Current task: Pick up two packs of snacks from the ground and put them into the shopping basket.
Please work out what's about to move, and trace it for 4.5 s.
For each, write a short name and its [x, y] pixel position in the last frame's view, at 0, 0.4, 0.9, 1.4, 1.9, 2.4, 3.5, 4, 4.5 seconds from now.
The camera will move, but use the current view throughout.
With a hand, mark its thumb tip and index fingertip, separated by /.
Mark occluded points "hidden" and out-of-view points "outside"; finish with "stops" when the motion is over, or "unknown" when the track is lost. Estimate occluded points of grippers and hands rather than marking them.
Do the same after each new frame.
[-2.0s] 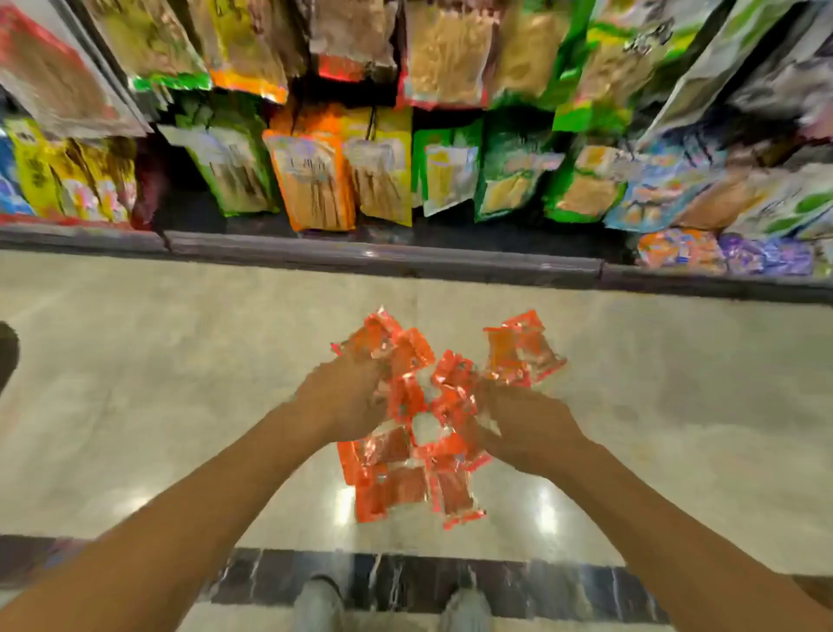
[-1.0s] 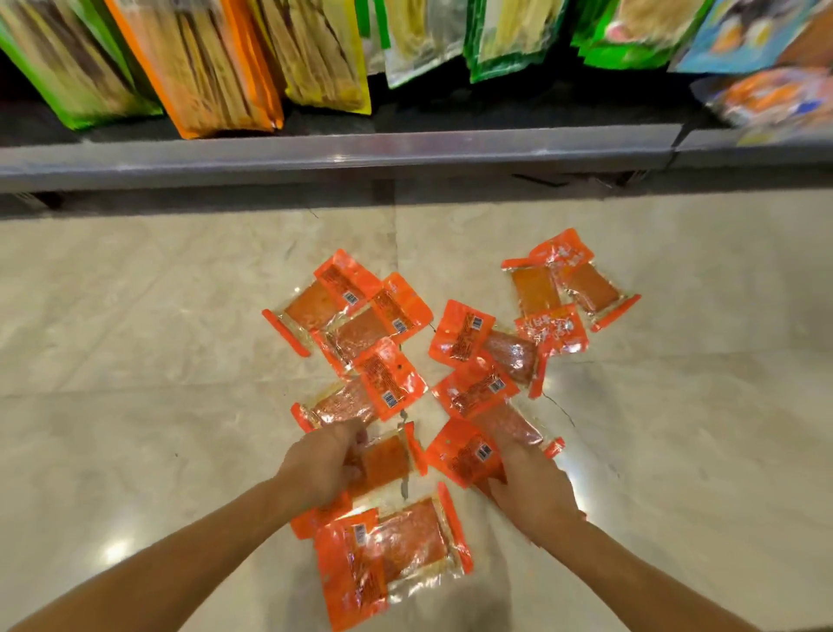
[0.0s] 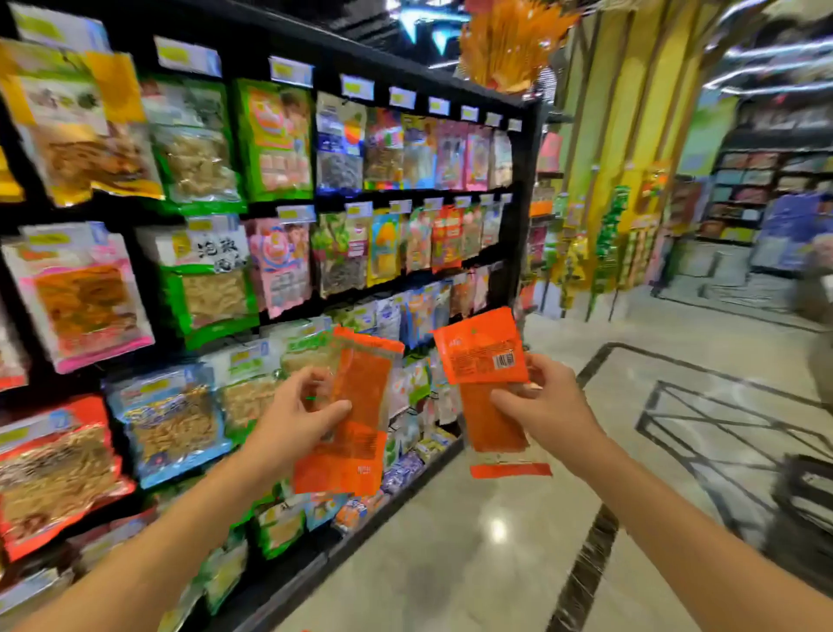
orange snack pack: [353, 413] [630, 385] outside outside outside outside outside [803, 537] [797, 550]
orange snack pack: [491, 394] [809, 404] outside outside outside outside outside outside [828, 575]
left hand: [344, 409]/[334, 394] [609, 378]/[601, 360] outside outside outside outside outside [797, 531]/[798, 530] [803, 549]/[794, 545]
right hand: [494, 397]/[494, 374] [795, 402]/[808, 374] outside outside outside outside outside outside outside

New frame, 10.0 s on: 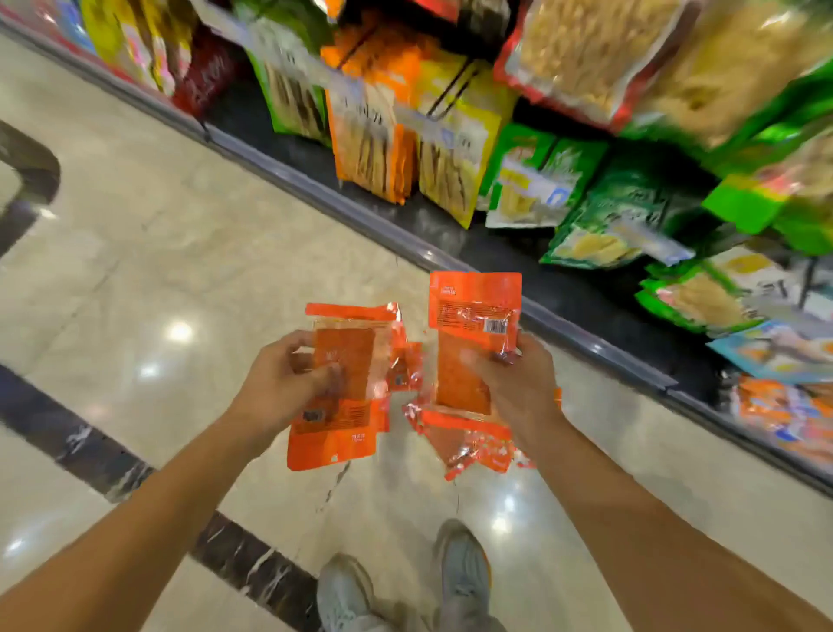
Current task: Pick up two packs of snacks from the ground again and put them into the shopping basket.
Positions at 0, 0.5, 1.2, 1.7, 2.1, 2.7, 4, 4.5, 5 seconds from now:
orange snack pack: [342, 386] hidden hidden hidden hidden hidden hidden hidden outside
orange snack pack: [471, 352] hidden hidden hidden hidden hidden hidden hidden outside

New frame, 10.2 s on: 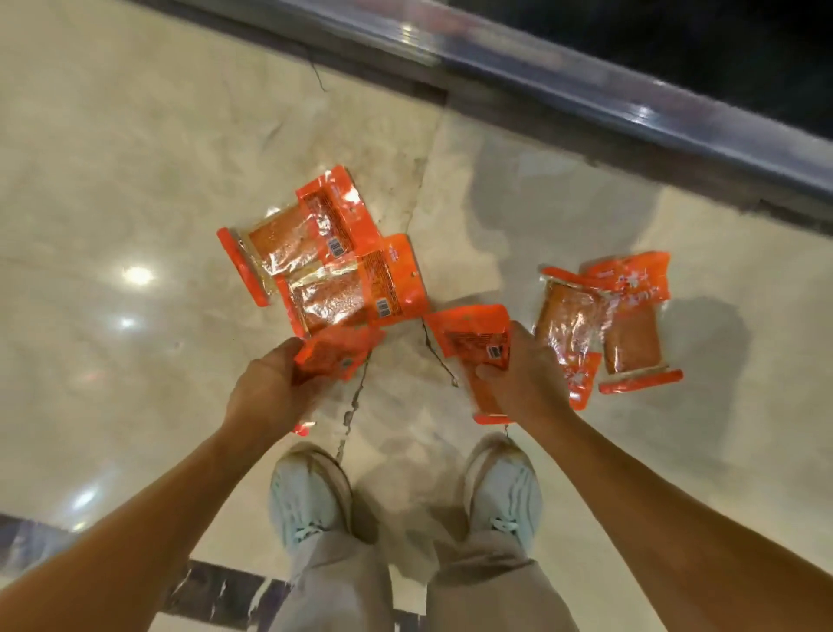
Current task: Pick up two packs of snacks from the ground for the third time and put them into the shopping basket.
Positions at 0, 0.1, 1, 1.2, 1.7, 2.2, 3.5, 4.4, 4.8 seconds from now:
orange snack pack: [325, 373] [325, 358] hidden hidden hidden hidden hidden outside outside
orange snack pack: [478, 362] [500, 344] hidden hidden hidden hidden hidden outside outside
left hand: [329, 378]/[317, 359] [328, 367]/[322, 330] unknown
right hand: [475, 363]/[492, 333] [494, 344]/[522, 313] unknown

